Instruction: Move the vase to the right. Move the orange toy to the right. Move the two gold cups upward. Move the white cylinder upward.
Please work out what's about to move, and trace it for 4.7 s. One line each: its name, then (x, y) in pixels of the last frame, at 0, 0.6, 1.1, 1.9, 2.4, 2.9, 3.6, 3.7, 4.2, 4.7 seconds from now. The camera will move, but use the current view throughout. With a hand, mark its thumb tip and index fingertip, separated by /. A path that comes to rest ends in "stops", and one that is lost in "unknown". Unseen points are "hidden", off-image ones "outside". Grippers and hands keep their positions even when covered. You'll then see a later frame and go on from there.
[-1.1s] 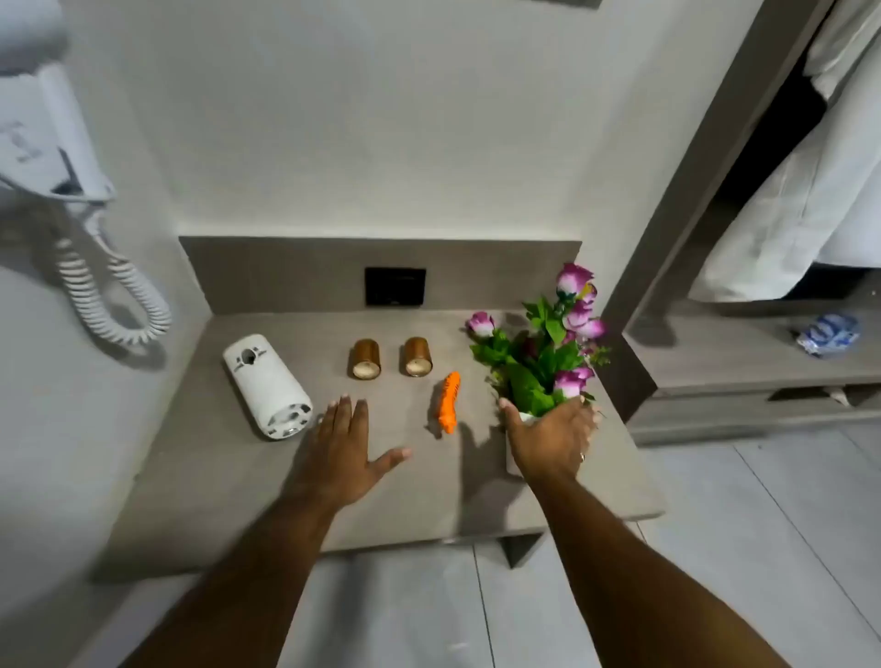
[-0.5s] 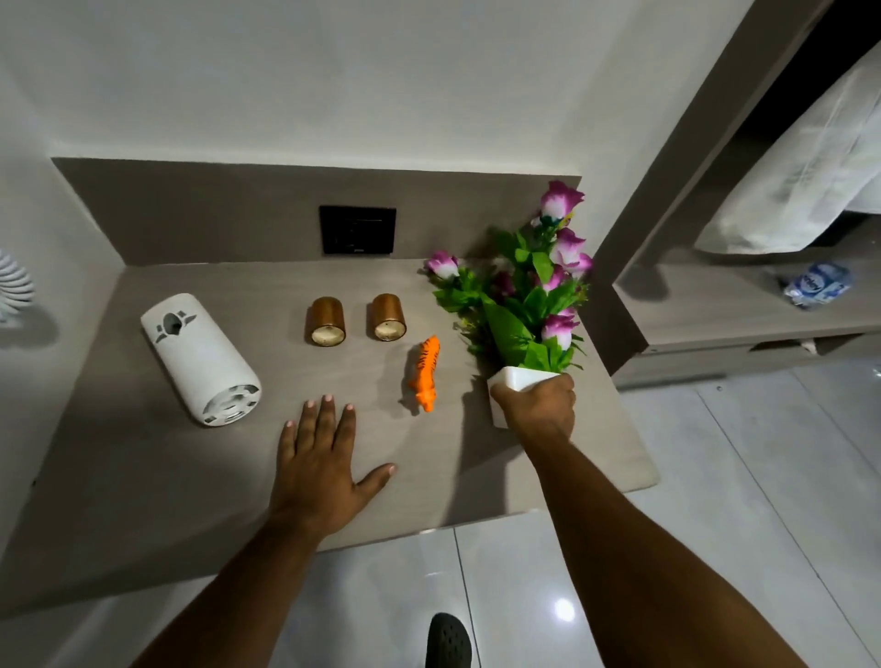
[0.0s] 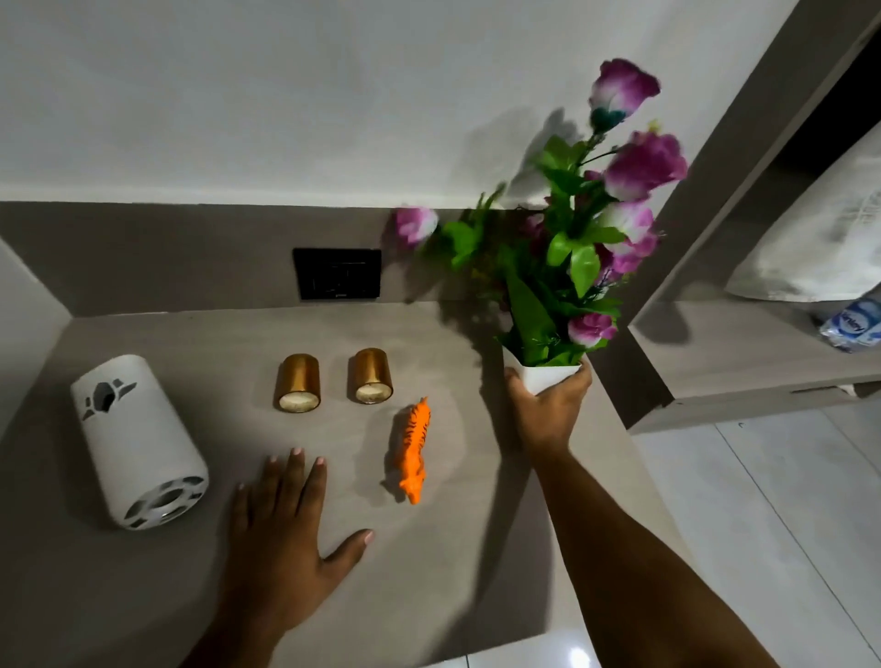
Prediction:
white vase with purple flowers: (553, 282) (584, 300) (576, 303) stops
orange toy tiger: (414, 449) (414, 449) (417, 428) (462, 379) stops
gold candle cup: (297, 383) (297, 383) (297, 383) (297, 383) (307, 369) (302, 334) (297, 342) stops
gold candle cup: (370, 376) (370, 376) (370, 376) (370, 376) (373, 352) (374, 329) (380, 337) stops
white cylindrical air freshener: (139, 442) (139, 442) (139, 442) (139, 442) (139, 442) (139, 442) (147, 439) (143, 439) (115, 359) (85, 335)
left hand: (365, 531)/(319, 472) (367, 522)/(320, 464) (366, 520)/(319, 455) (341, 464)/(291, 421) (328, 378)/(292, 365) (318, 346)/(292, 322) (172, 400)/(128, 422) (189, 407)/(156, 430) (169, 361)/(81, 375) (161, 351)/(42, 347)
right hand: (505, 372)/(572, 357) (511, 365)/(563, 363) (390, 431)/(410, 449) (367, 373)/(404, 350) (360, 364)/(392, 352) (363, 340)/(381, 322) (291, 487)/(347, 420) (288, 487)/(345, 420) (290, 486)/(343, 416) (288, 477)/(343, 407)

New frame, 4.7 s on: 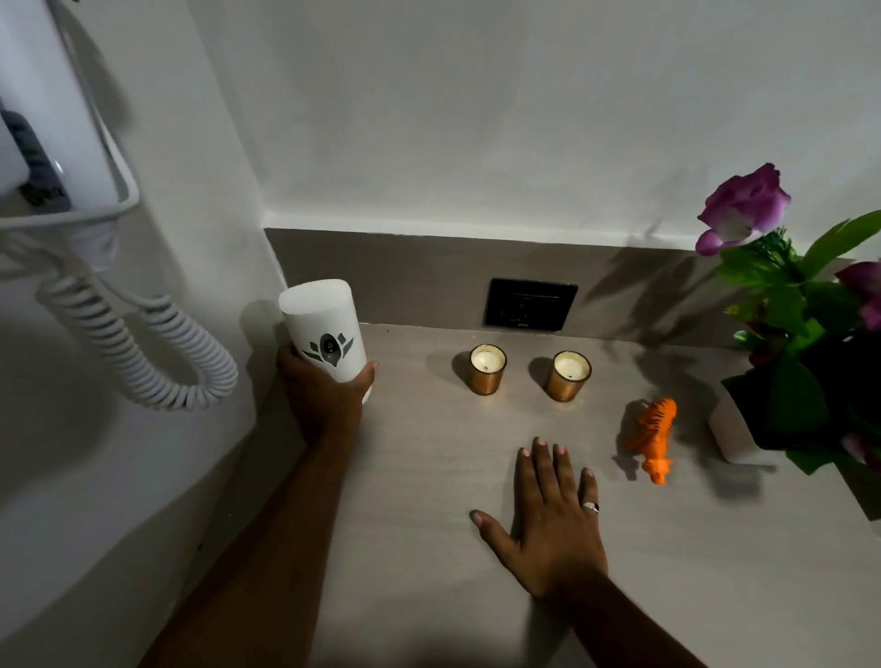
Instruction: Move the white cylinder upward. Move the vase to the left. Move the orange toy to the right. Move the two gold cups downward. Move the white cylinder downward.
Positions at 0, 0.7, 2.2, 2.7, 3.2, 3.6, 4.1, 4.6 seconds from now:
orange toy tiger: (655, 438) (655, 438) (652, 429) (662, 411) stops
gold candle cup: (486, 369) (486, 369) (486, 369) (486, 369) (486, 355) (487, 345) stops
gold candle cup: (567, 376) (567, 376) (567, 376) (567, 376) (565, 360) (563, 351) stops
left hand: (378, 365)/(297, 350) (494, 542)/(461, 472) (522, 548)/(475, 489) (513, 489)/(466, 439) (502, 368)/(469, 350) (502, 377)/(455, 344) (435, 473)/(364, 439) (374, 376)/(316, 369)
right hand: (481, 507)/(527, 443) (530, 527)/(569, 478) (660, 401)/(650, 437) (587, 379)/(622, 359) (542, 366)/(576, 356) (536, 369)/(579, 354) (499, 481)/(539, 429) (491, 481)/(535, 422)

